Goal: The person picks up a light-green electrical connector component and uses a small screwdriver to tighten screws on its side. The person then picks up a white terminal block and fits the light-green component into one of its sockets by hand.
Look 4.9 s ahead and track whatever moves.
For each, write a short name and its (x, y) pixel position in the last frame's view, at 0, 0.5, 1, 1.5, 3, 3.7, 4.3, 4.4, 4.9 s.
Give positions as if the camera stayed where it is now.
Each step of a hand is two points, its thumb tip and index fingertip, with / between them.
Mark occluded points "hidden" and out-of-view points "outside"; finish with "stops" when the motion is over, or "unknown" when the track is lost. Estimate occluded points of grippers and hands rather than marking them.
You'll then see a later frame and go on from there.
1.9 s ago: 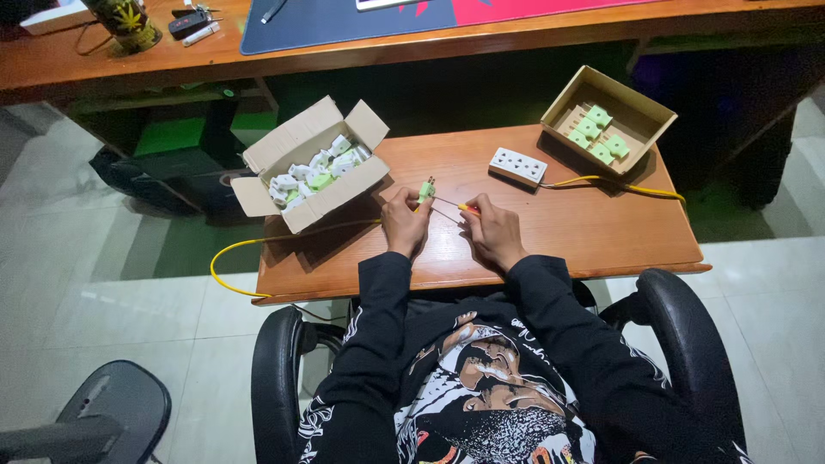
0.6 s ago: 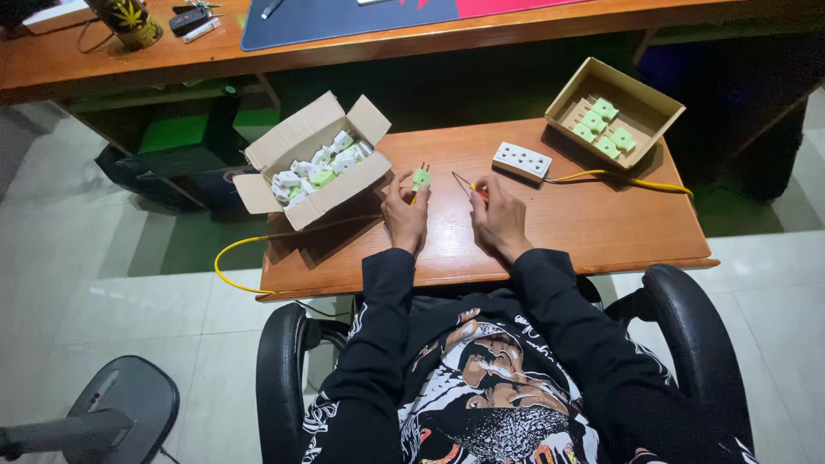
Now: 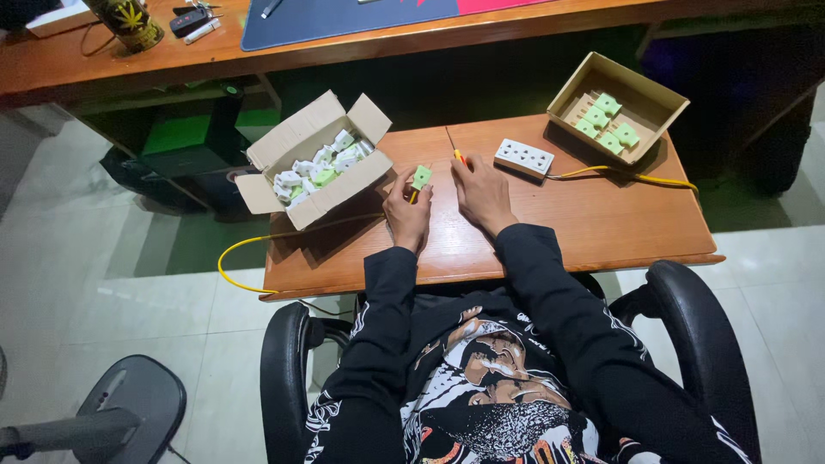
light-green plug on yellow cord: (421, 178) (432, 182) (448, 194) (454, 188) hidden (453, 184) stops
white socket block: (523, 159) (522, 155) (510, 185) (479, 187) stops
left hand: (429, 188)/(415, 166) (439, 191)/(425, 173) (446, 201)/(444, 184) (454, 196)/(451, 182) (469, 190)/(474, 168) (460, 211)/(445, 189) (460, 208)/(451, 180) stops
right hand: (453, 174)/(451, 164) (512, 183)/(528, 149) (524, 205)/(522, 171) (498, 205)/(491, 174) (493, 206)/(486, 170) (490, 205)/(483, 171) (489, 204)/(495, 158) (488, 204)/(489, 167) (488, 204)/(487, 169)

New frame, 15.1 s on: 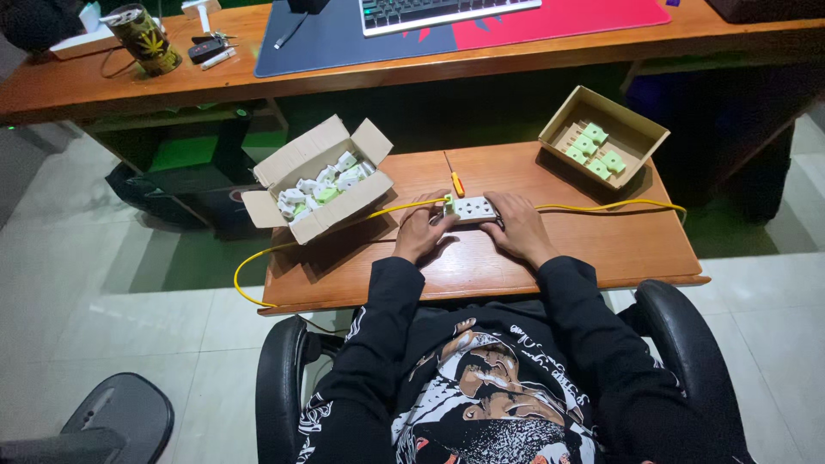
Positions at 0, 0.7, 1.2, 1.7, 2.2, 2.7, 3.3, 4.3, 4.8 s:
light-green plug on yellow cord: (449, 205) (448, 201) (459, 196) (466, 197) (470, 200) stops
left hand: (460, 219)/(450, 193) (460, 201)/(454, 188) (469, 196)/(463, 192) (477, 199)/(471, 192) (483, 203)/(474, 194) (481, 224)/(468, 195) (453, 228)/(446, 204) stops

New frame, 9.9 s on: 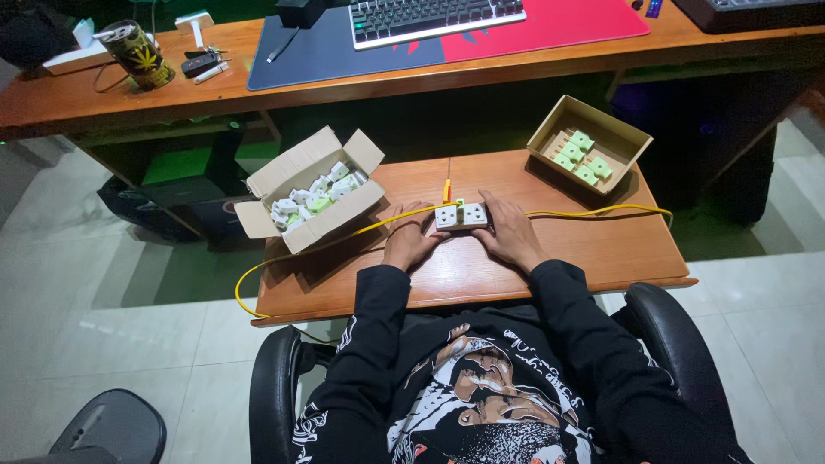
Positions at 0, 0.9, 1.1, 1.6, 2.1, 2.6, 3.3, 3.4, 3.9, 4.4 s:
light-green plug on yellow cord: (460, 210) (460, 210) (460, 210) (460, 210) (460, 206) (458, 194) (425, 200) (425, 200) (456, 218) (467, 220)
white socket block: (462, 217) (461, 216) (461, 216) (462, 215) (465, 216) (468, 215) (475, 203) (489, 188) (503, 189) (505, 189)
left hand: (443, 235)/(440, 207) (443, 236)/(439, 210) (443, 235)/(439, 211) (451, 234)/(440, 204) (466, 210)/(463, 199) (465, 199)/(463, 191) (419, 198)/(414, 187) (421, 200)/(416, 190) (459, 225)/(456, 206) (470, 228)/(467, 206)
right hand: (476, 233)/(479, 188) (476, 233)/(474, 198) (475, 233)/(477, 191) (476, 232)/(472, 199) (473, 231)/(471, 201) (474, 232)/(471, 202) (491, 217)/(492, 192) (503, 209)/(510, 183) (499, 208)/(526, 183) (467, 227)/(466, 207)

